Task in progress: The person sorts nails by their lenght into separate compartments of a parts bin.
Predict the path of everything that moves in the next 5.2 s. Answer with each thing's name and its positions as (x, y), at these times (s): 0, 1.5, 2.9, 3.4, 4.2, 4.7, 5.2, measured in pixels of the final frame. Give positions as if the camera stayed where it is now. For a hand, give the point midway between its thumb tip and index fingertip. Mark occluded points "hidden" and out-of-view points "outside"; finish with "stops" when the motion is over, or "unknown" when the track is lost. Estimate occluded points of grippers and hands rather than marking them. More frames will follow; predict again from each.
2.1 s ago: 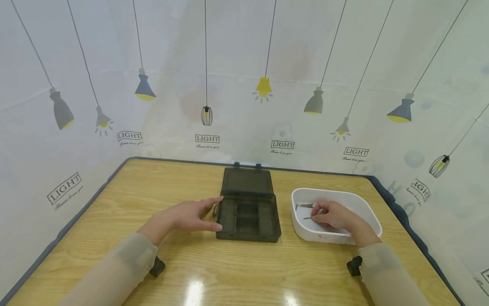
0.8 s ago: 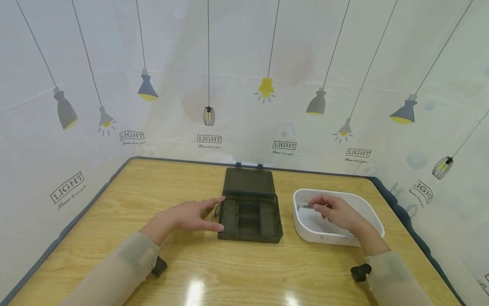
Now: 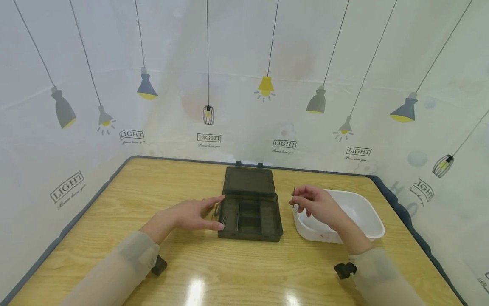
long steel nail: (293, 197) (241, 211) (237, 221) stops
long steel nail: (309, 204) (309, 204) (309, 204) (309, 204) (309, 204) (309, 204) (310, 216)
right hand: (291, 196) (244, 204) (292, 191) (308, 200) (310, 210) (310, 210) (310, 214)

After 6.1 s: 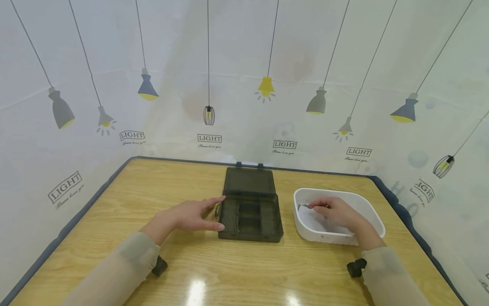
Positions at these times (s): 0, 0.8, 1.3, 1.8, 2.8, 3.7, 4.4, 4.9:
long steel nail: (309, 207) (301, 198) (279, 202) (260, 205) (237, 213) (237, 222) hidden hidden
right hand: (308, 206) (297, 198) (278, 200) (261, 201) (239, 207) (284, 194) (303, 204) (309, 208)

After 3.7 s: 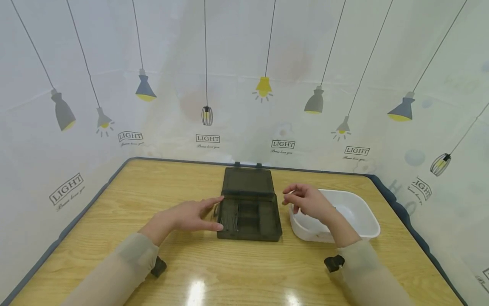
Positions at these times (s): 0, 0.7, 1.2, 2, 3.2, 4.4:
long steel nail: (304, 205) (304, 205) (307, 208) (310, 210) (311, 204) (292, 200)
right hand: (282, 194) (301, 203) (307, 207) (309, 209) (307, 204) (290, 197)

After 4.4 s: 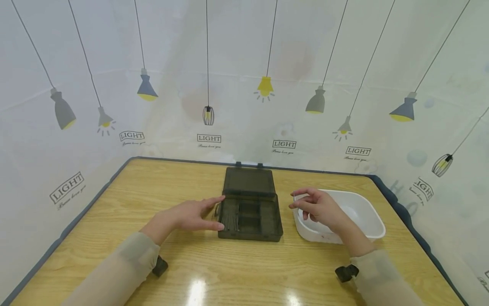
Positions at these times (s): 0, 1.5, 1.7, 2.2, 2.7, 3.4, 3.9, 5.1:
long steel nail: (293, 200) (253, 205) (250, 207) (240, 212) (237, 222) hidden hidden hidden
right hand: (291, 197) (254, 201) (250, 201) (242, 204) (243, 204) (293, 195) (312, 202) (313, 212)

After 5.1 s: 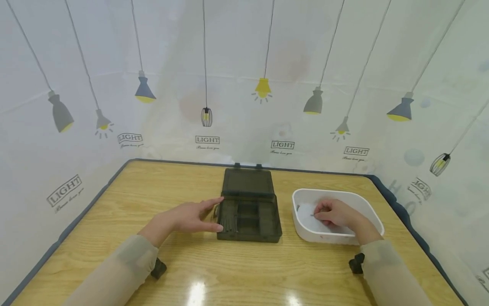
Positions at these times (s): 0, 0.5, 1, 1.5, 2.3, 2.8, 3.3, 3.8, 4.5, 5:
short steel nail: (315, 215) (315, 206) (307, 203) (298, 201) (280, 205) (269, 226) hidden hidden hidden hidden
right hand: (312, 213) (311, 205) (303, 201) (296, 199) (280, 200) (278, 203) (297, 196) (319, 202) (320, 207) (321, 210)

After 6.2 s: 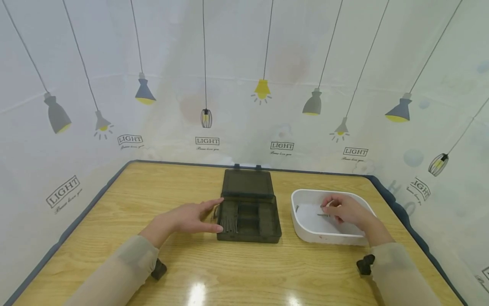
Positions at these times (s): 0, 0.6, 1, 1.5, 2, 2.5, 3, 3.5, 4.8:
short steel nail: (325, 207) (309, 203) (297, 203) (288, 205) (280, 207) (276, 210) hidden hidden hidden
right hand: (319, 206) (305, 200) (295, 200) (285, 203) (279, 205) (277, 205) (298, 198) (320, 207) (321, 213)

